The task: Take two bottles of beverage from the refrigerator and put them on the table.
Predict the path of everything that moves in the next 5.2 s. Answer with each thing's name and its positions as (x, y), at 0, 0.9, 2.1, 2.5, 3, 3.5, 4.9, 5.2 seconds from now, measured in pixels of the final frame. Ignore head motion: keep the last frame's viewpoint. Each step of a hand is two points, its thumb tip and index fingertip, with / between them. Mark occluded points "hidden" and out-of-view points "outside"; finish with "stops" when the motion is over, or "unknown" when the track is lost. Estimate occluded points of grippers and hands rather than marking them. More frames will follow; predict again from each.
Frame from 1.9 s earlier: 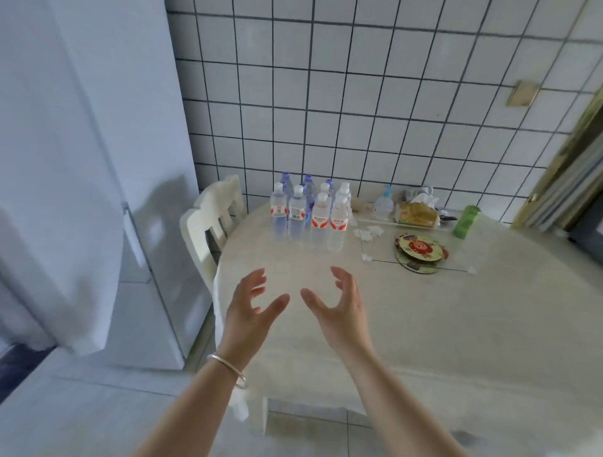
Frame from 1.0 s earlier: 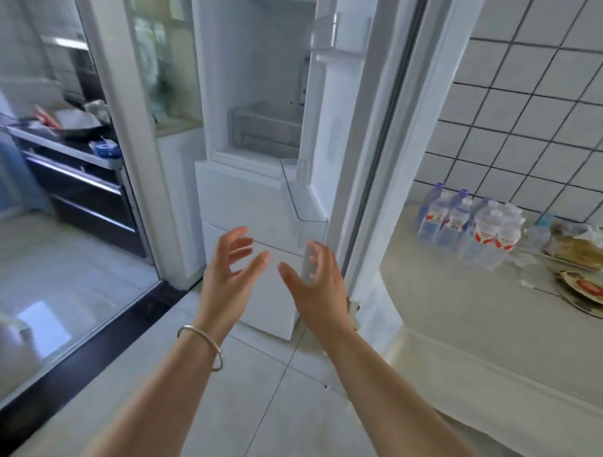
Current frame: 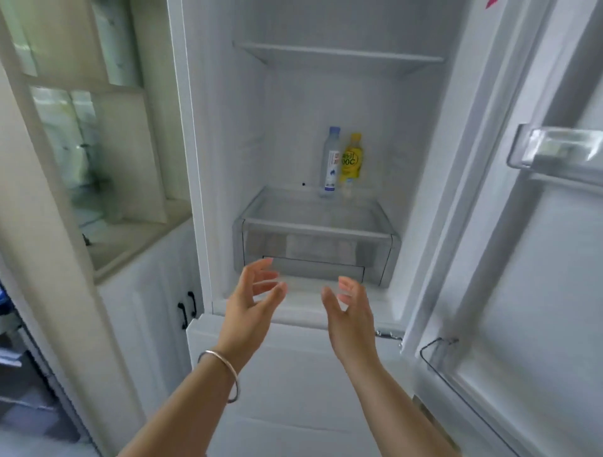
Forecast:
clear water bottle with blue cap and white label: (331, 163) (331, 163) (317, 148) (306, 178) (417, 289) hidden outside outside
beverage bottle with yellow cap and label: (351, 165) (351, 165) (362, 162) (363, 187) (566, 366) hidden outside outside
left hand: (287, 280)/(278, 260) (311, 177)/(305, 169) (325, 151)/(320, 147) (320, 173)/(315, 170) (457, 298)/(439, 267) unknown
right hand: (324, 286)/(337, 274) (346, 168)/(360, 167) (347, 161)/(361, 158) (344, 181)/(364, 178) (512, 316)/(580, 325) unknown

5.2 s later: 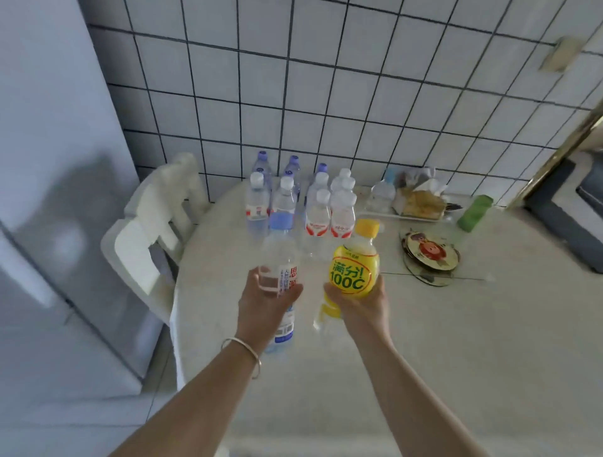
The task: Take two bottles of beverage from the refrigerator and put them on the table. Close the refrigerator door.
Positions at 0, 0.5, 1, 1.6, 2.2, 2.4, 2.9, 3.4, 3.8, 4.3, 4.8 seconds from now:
clear water bottle with blue cap and white label: (278, 283) (253, 227) (255, 228) stops
beverage bottle with yellow cap and label: (351, 275) (290, 222) (288, 221) (288, 230) (285, 235) stops
left hand: (305, 286)/(277, 275) (274, 233)/(252, 228) (269, 238)/(251, 225) (271, 238)/(252, 222) (263, 225)/(228, 203) (256, 242)/(230, 219) (150, 368)/(114, 343) unknown
right hand: (324, 287)/(351, 276) (273, 232)/(294, 224) (272, 231)/(293, 222) (270, 242)/(293, 228) (286, 255)/(303, 247) (279, 252)/(294, 232) (156, 371)/(177, 313) unknown

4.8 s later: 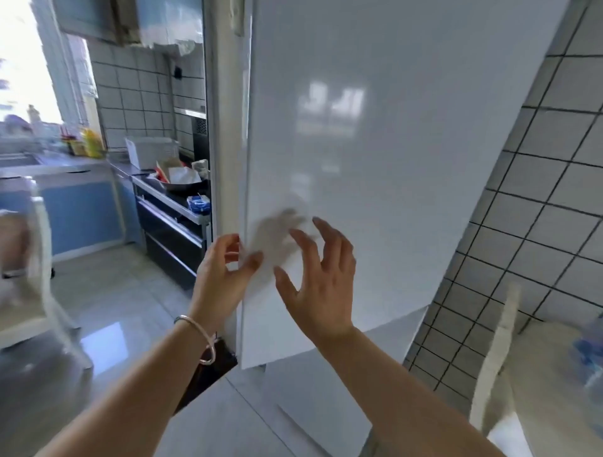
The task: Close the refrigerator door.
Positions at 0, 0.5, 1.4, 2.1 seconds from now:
white refrigerator door: (377, 170) (366, 154) (395, 145) (406, 144)
left hand: (266, 253)/(249, 241) (258, 195)/(249, 196) (295, 176)/(290, 179) (301, 176)/(296, 177)
right hand: (279, 259)/(297, 229) (298, 230)/(320, 187) (330, 194)/(354, 158) (335, 195)/(359, 161)

